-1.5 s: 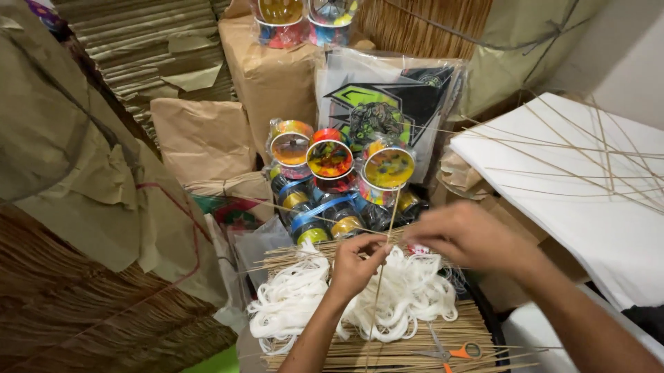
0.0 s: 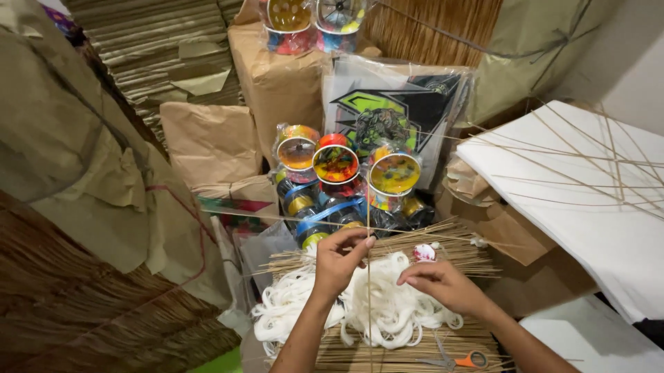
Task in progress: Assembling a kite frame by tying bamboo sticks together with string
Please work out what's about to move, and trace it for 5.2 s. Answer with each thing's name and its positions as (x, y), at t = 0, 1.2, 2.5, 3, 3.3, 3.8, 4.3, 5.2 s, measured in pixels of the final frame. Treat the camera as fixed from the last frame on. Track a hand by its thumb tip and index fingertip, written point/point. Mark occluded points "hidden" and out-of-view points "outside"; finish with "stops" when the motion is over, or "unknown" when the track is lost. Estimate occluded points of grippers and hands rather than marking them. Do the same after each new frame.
crossed bamboo stick kite frame: (368, 230) (361, 258) (303, 243) (360, 235) (385, 234) (399, 237) (423, 240) (420, 244)
thin white tying thread: (386, 261) (392, 259) (389, 244) (376, 257) (387, 247) (400, 254) (420, 254) (416, 253)
left hand: (371, 239)/(371, 233) (366, 273)/(365, 270) (311, 258)/(309, 247) (368, 251)/(364, 241) (391, 248)/(387, 235) (390, 241)/(386, 212) (414, 257)/(419, 261) (411, 252)/(418, 250)
right hand: (406, 280)/(396, 285) (419, 247)/(416, 260) (464, 251)/(470, 257) (391, 268)/(383, 259) (386, 260)/(389, 239) (400, 271)/(401, 254) (425, 259)/(427, 259) (426, 246)/(415, 236)

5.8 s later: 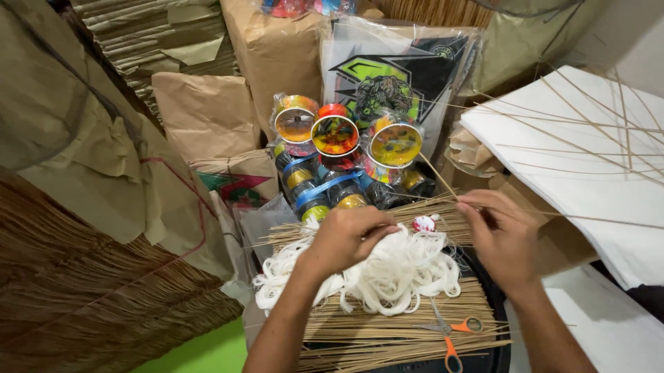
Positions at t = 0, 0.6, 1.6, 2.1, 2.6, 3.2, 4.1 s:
crossed bamboo stick kite frame: (459, 201) (466, 261) (470, 259) (529, 183) (483, 303) (441, 223) (502, 173)
thin white tying thread: (425, 214) (432, 234) (430, 229) (480, 218) (441, 233) (419, 222) (444, 220)
left hand: (393, 227)/(396, 225) (392, 208)/(396, 208) (386, 199)/(392, 204) (428, 251)/(434, 253) (416, 187)/(420, 188) (390, 214)/(402, 227) (384, 267)/(388, 274)
right hand: (459, 206)/(457, 204) (472, 259)/(463, 263) (476, 268)/(476, 268) (529, 176)/(545, 183) (488, 316)/(484, 306) (446, 227)/(443, 231) (500, 166)/(506, 171)

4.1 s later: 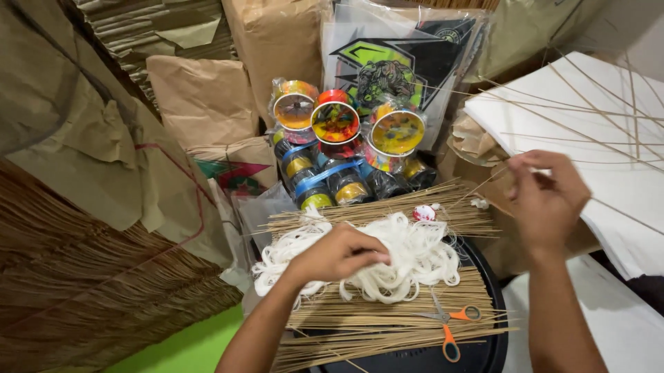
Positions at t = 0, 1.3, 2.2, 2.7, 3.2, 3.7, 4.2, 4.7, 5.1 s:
crossed bamboo stick kite frame: (513, 164) (450, 216) (438, 217) (425, 215) (414, 221) stops
thin white tying thread: (451, 212) (447, 220) (432, 230) (426, 233) (425, 238) (418, 223) (421, 226) stops
left hand: (388, 259)/(392, 266) (446, 222)/(445, 202) (426, 239)/(411, 229) (426, 237)/(428, 232) (421, 239)/(420, 235) (418, 237)/(420, 231) (417, 238)/(423, 238) stops
right hand: (511, 157)/(518, 162) (461, 215)/(456, 210) (441, 229)/(440, 210) (433, 224)/(431, 206) (430, 249)/(431, 241) (425, 223)/(420, 222) (425, 224)/(424, 225) (424, 224)/(425, 220) (426, 238)/(422, 212)

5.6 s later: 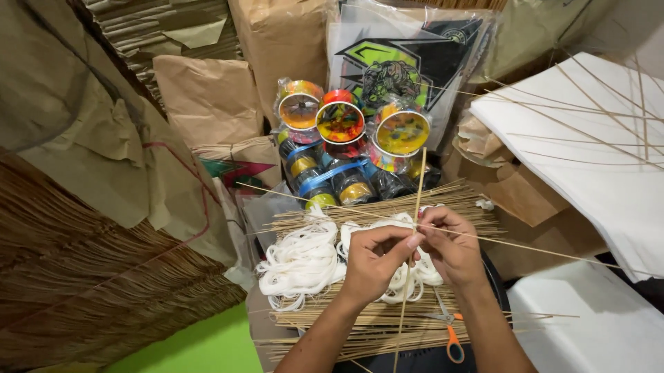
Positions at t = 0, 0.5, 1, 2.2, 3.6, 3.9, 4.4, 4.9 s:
crossed bamboo stick kite frame: (416, 224) (399, 214) (428, 248) (368, 201) (387, 247) (369, 230) (381, 215) (392, 227)
thin white tying thread: (419, 227) (412, 222) (419, 217) (404, 210) (404, 208) (423, 214) (389, 219) (390, 222)
left hand: (418, 237)/(424, 243) (402, 224)/(405, 227) (427, 258)/(429, 260) (372, 214)/(378, 211) (391, 259)/(395, 258) (374, 243)/(379, 244) (382, 228)/(387, 227) (401, 236)/(402, 238)
right hand: (419, 228)/(419, 225) (428, 237)/(424, 228) (417, 195)/(414, 192) (432, 219)/(440, 220) (416, 172)/(412, 184) (472, 206)/(468, 208) (394, 221)/(384, 219) (422, 229)/(392, 220)

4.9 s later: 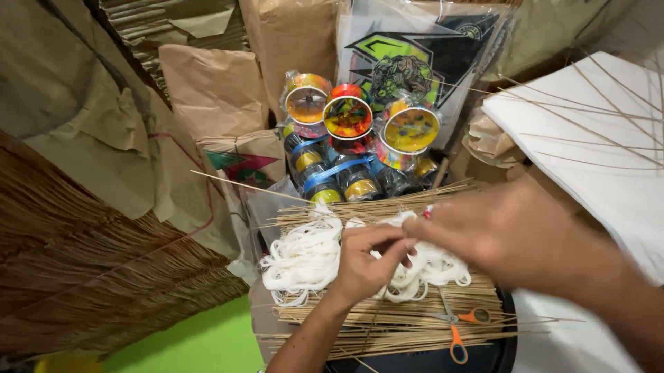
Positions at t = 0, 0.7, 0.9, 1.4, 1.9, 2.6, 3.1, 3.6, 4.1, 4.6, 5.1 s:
crossed bamboo stick kite frame: (407, 232) (395, 230) (413, 227) (395, 210) (425, 263) (405, 210) (400, 204) (434, 242) (396, 221) (397, 212) (412, 221)
thin white tying thread: (407, 228) (441, 219) (415, 229) (403, 227) (433, 201) (405, 219) (410, 213) (435, 199) (420, 226) (404, 217) (408, 216)
left hand: (416, 242)/(417, 244) (399, 244)/(404, 244) (412, 238)/(418, 241) (399, 219)/(403, 225) (425, 276)/(429, 273) (407, 221)/(411, 218) (402, 216)/(406, 215) (433, 253)/(436, 253) (398, 233)/(402, 234) (399, 223)/(405, 221) (413, 236)/(416, 236)
right hand: (440, 236)/(409, 226) (479, 219)/(470, 202) (423, 245)/(389, 202) (421, 243)/(410, 237) (444, 142)/(432, 149) (406, 228)/(395, 223) (425, 223)/(415, 218) (454, 151)/(437, 146) (443, 234)/(435, 238) (413, 224)/(403, 226) (428, 221)/(415, 215)

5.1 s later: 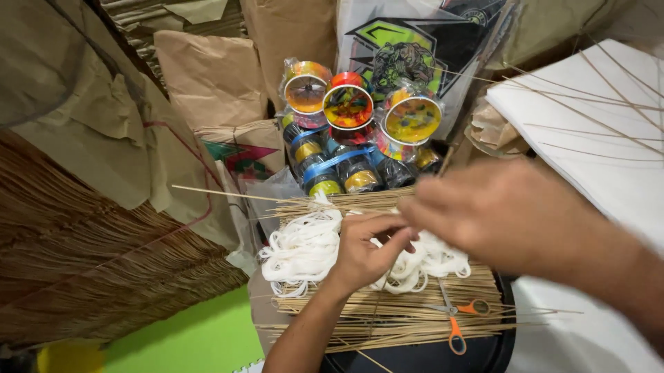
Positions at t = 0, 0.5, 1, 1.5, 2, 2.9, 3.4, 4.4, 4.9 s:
crossed bamboo stick kite frame: (413, 216) (399, 218) (392, 188) (386, 194) (379, 185) (413, 218) (422, 245) (443, 250) (404, 200)
thin white tying thread: (408, 209) (411, 207) (413, 233) (410, 185) (411, 194) (412, 200) (428, 217) (445, 225) (412, 220)
left hand: (415, 230)/(417, 230) (401, 233)/(405, 234) (395, 196)/(398, 198) (390, 206)/(394, 208) (382, 194)/(388, 193) (412, 227)/(416, 223) (420, 258)/(420, 262) (438, 263)/(440, 265) (405, 215)/(409, 214)
right hand: (430, 216)/(417, 210) (419, 197)/(414, 209) (435, 272)/(448, 284) (442, 178)/(426, 174) (446, 196)/(444, 218) (428, 181)/(422, 189) (434, 191)/(435, 200) (450, 203)/(452, 210) (426, 233)/(416, 235)

